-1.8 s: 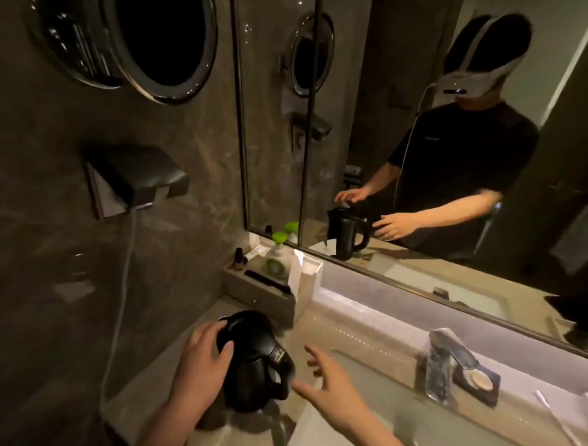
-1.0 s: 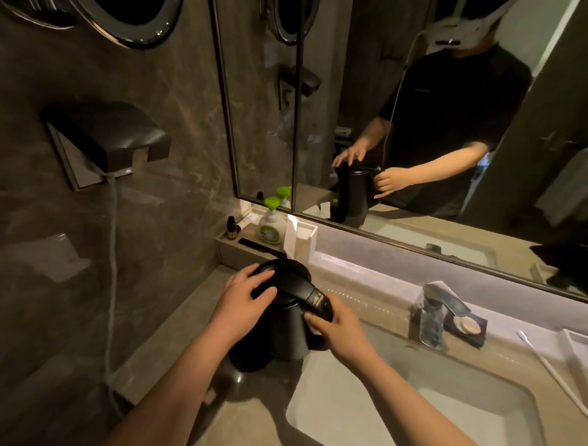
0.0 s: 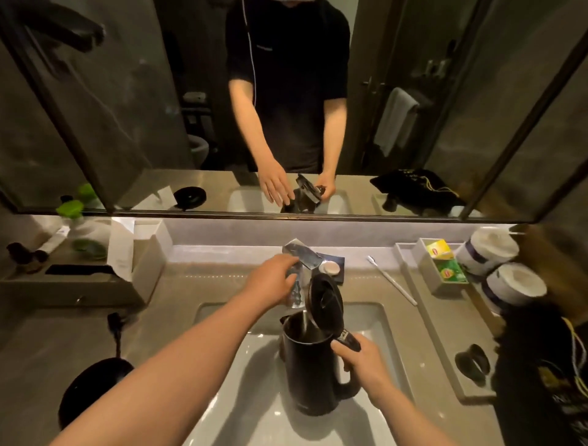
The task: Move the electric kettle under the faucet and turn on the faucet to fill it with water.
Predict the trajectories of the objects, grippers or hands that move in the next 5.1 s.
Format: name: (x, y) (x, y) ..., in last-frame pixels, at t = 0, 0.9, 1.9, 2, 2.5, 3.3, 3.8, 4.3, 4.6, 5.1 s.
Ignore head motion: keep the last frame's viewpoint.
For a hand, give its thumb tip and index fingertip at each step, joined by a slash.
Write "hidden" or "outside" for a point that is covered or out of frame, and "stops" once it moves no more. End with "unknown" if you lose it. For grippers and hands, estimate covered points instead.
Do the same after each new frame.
black electric kettle: (311, 359) (303, 338) (302, 342) stops
left hand: (295, 275)/(298, 258) (309, 254)/(309, 250) (291, 269)/(304, 254) stops
right hand: (331, 344)/(337, 349) (325, 327)/(327, 329) stops

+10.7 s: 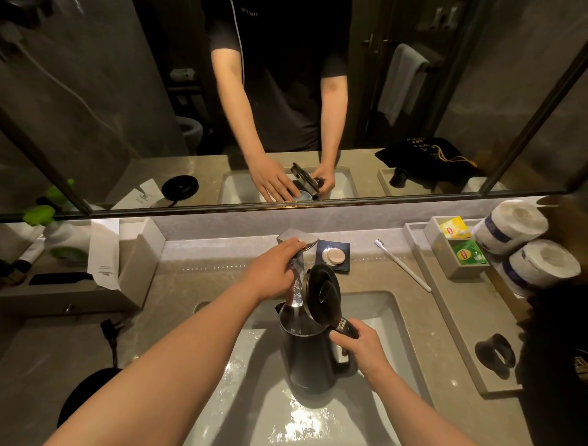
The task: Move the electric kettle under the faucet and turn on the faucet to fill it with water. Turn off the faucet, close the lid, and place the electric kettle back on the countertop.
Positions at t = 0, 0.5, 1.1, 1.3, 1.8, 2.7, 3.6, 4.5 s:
black electric kettle: (308, 345) (308, 346) (306, 347) (306, 348) (319, 361) (312, 377) (95, 429) (20, 422)
left hand: (292, 269)/(305, 241) (291, 270)/(304, 241) (289, 269)/(304, 244) (284, 275)/(309, 252) (321, 285)/(320, 262) (273, 328)/(276, 293) (28, 412)/(41, 385) outside
right hand: (329, 334)/(332, 330) (329, 336)/(332, 332) (328, 338)/(331, 334) (327, 339)/(330, 334) (340, 355)/(347, 355) (358, 375)/(357, 353) (145, 404)/(150, 395) (66, 395)/(76, 379)

